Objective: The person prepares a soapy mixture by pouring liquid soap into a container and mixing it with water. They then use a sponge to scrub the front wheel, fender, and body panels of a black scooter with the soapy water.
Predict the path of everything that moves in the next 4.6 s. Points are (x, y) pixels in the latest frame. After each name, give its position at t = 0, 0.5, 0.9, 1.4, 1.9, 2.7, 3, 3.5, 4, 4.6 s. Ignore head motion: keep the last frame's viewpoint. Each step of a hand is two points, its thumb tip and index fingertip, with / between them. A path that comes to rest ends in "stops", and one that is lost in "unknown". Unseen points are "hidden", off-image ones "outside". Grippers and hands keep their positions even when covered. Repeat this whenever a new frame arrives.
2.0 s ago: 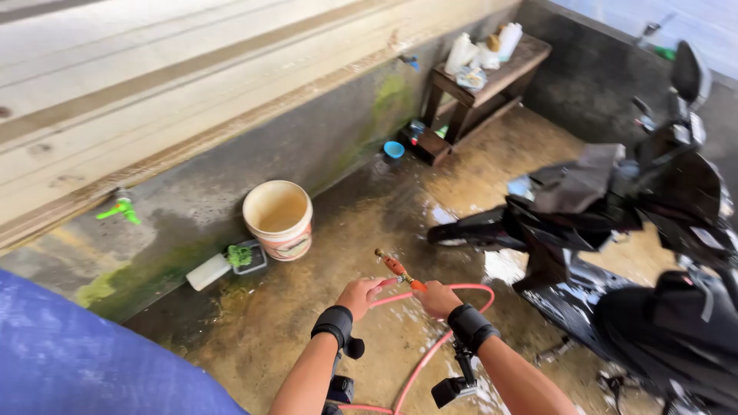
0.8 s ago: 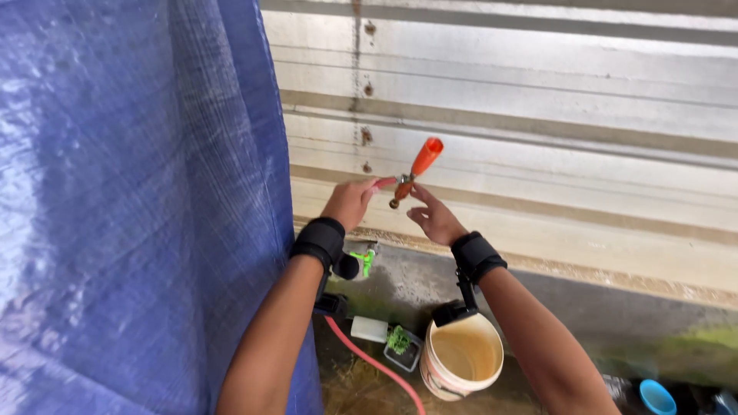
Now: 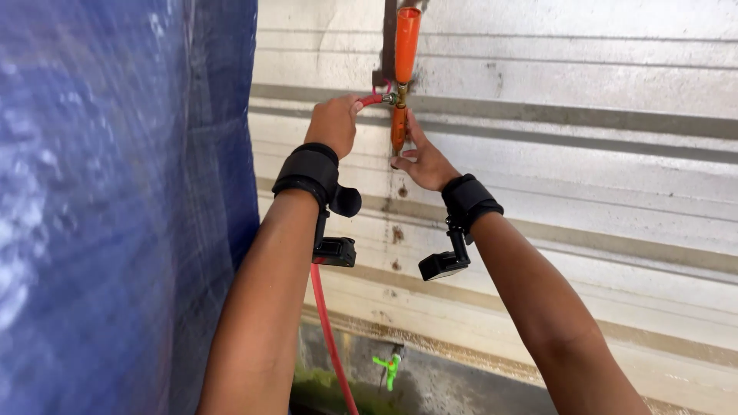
orange spray gun: (402, 90) (396, 61) (392, 63) (392, 71) (393, 72) (394, 78) (394, 78) (394, 78) (394, 78) hidden
red hose: (330, 340) (326, 265) (315, 260) (319, 273) (325, 261) (321, 242) stops
left hand: (360, 101)/(358, 104) (358, 54)/(360, 61) (353, 54)/(354, 56) (352, 74)/(353, 75) (369, 55)/(362, 50) outside outside (447, 33)/(447, 20) (597, 137)/(597, 126) outside
right hand: (392, 161)/(411, 104) (385, 130)/(403, 78) (384, 131)/(400, 84) (390, 120)/(404, 84) (390, 57)/(397, 23) outside outside (485, 45)/(502, 6) (685, 178)/(704, 133) outside

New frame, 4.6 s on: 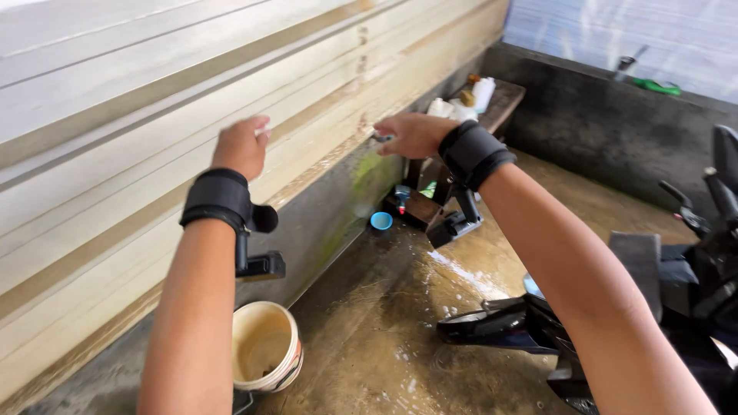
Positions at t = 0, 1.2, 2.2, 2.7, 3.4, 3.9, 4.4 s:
bent grey scrub brush: hidden (440, 139) (440, 139) (444, 140) (480, 119) (473, 117) (467, 120)
left hand: (268, 133)/(266, 121) (432, 117)/(430, 115) (440, 138)/(435, 138) (436, 147)/(435, 148) (471, 134)/(466, 137) (473, 120)/(470, 123) (479, 84)/(474, 80)
right hand: (380, 152)/(376, 123) (515, 114)/(515, 114) (468, 124)/(464, 126) (451, 139)/(443, 139) (473, 119)/(471, 119) (481, 113)/(479, 112) (492, 78)/(487, 84)

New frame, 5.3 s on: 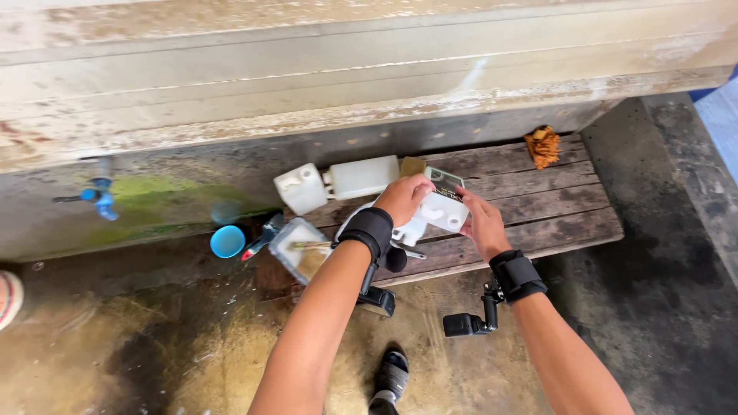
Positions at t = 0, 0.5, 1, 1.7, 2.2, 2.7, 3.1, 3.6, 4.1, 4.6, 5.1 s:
white soap jug with black label: (443, 199) (334, 154) (302, 150) (298, 153) (298, 154) (325, 154) (414, 163) (469, 200) (462, 204) (472, 204) (472, 204)
left hand: (430, 186)/(432, 188) (296, 170)/(297, 162) (267, 184)/(259, 171) (261, 193)/(251, 180) (259, 197)/(249, 185) (287, 187)/(286, 169) (393, 175)/(391, 161) (462, 202)/(456, 187) (456, 215)/(446, 198) (309, 241)/(306, 239) (282, 261)/(272, 252)
right hand: (468, 199)/(456, 189) (343, 180)/(361, 151) (305, 188)/(318, 152) (301, 196)/(314, 159) (300, 198)/(313, 162) (330, 192)/(345, 157) (443, 177)/(437, 158) (513, 196)/(491, 193) (503, 201)/(490, 193) (407, 255)/(402, 255) (334, 262)/(342, 254)

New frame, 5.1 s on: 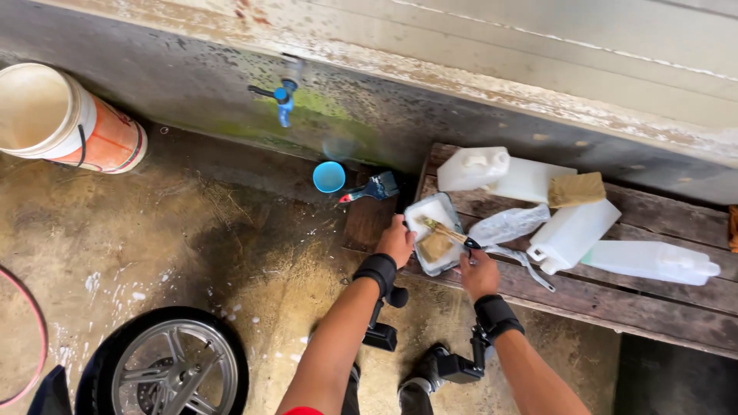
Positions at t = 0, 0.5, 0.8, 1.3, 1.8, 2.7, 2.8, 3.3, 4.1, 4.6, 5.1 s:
rectangular plastic tub: (437, 233) (345, 226) (316, 227) (321, 221) (318, 218) (315, 212) stops
small soapy tan sponge: (436, 246) (339, 236) (309, 235) (315, 228) (311, 223) (306, 213) stops
small wooden brush with black tip: (449, 233) (351, 225) (320, 225) (323, 223) (319, 219) hidden hidden hidden hidden hidden hidden
blue tap's black lever: (263, 91) (263, 91) (263, 91) hidden hidden (275, 92) (274, 94) (290, 108) stops
left hand: (415, 232)/(405, 218) (328, 238)/(320, 207) (296, 238)/(293, 219) (303, 225)/(305, 214) (306, 224)/(302, 209) (267, 92)/(268, 86) (268, 95)/(269, 89) (297, 124)/(288, 127) stops
right hand: (462, 254)/(470, 248) (369, 247)/(371, 247) (333, 248)/(339, 244) (331, 238)/(339, 235) (329, 231)/(340, 218) (291, 100)/(279, 88) (296, 103)/(279, 91) (310, 107)/(283, 107) (313, 117)/(288, 110) (310, 110)/(287, 111) (310, 109)/(285, 108)

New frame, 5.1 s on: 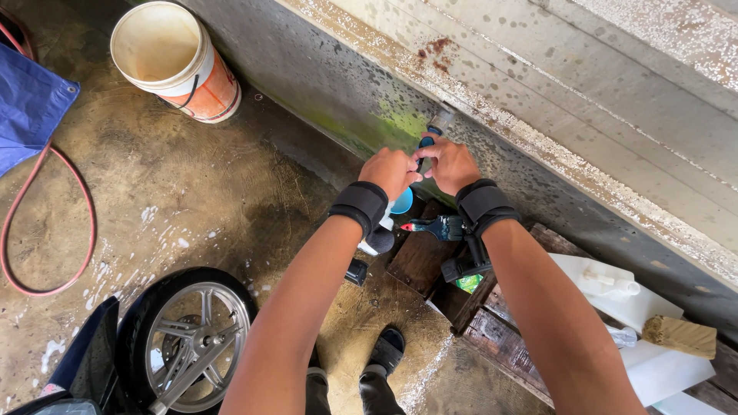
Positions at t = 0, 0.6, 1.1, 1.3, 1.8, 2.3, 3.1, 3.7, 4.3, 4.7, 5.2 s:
blue tap's black lever: (421, 160) (421, 156) (419, 156) (419, 155) (419, 156) (417, 156) (411, 140) hidden hidden hidden hidden
left hand: (418, 178)/(412, 171) (421, 172)/(416, 158) (418, 171)/(413, 158) (418, 172)/(413, 159) (420, 172)/(414, 159) (414, 170)/(411, 159) (400, 136)/(399, 137) (373, 172)/(376, 163) (377, 213)/(381, 211) (363, 205)/(369, 205) (379, 209)/(383, 208)
right hand: (437, 167)/(415, 158) (428, 153)/(424, 138) (426, 152)/(421, 138) (426, 150)/(421, 138) (426, 151)/(421, 137) (422, 153)/(417, 139) (415, 145)/(434, 146) (450, 222)/(458, 215) (419, 262)/(422, 261) (353, 255)/(353, 256) (363, 243)/(363, 247)

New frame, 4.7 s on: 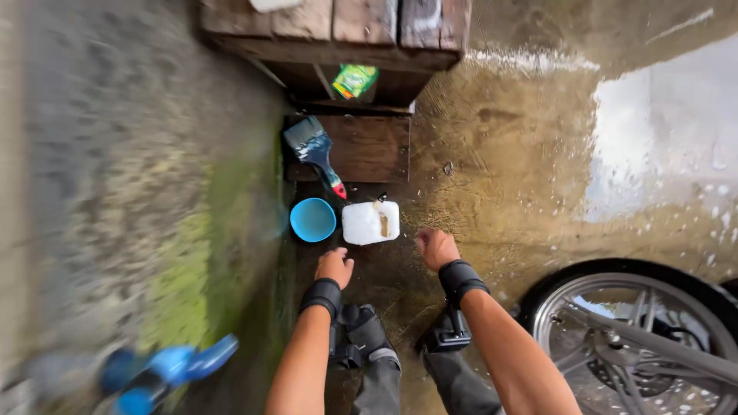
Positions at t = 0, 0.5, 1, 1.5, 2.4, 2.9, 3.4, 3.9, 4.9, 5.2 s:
rectangular plastic tub: (370, 222) (367, 223) (390, 250) (502, 350) outside outside outside outside (628, 382) (641, 402)
small soapy tan sponge: (384, 226) (380, 227) (404, 258) (509, 368) outside outside outside outside (634, 386) outside
small wooden brush with black tip: (379, 205) (377, 203) (412, 232) (565, 360) outside outside outside outside (662, 386) (675, 406)
left hand: (350, 260)/(345, 251) (340, 227)/(336, 223) (356, 243)/(355, 239) (461, 313)/(464, 306) outside outside outside outside (603, 367)/(602, 358) (621, 383)/(628, 362)
right hand: (419, 239)/(419, 237) (393, 225)/(396, 221) (421, 261)/(424, 260) (532, 379)/(536, 376) outside outside outside outside (655, 396)/(658, 393) outside/(658, 412)

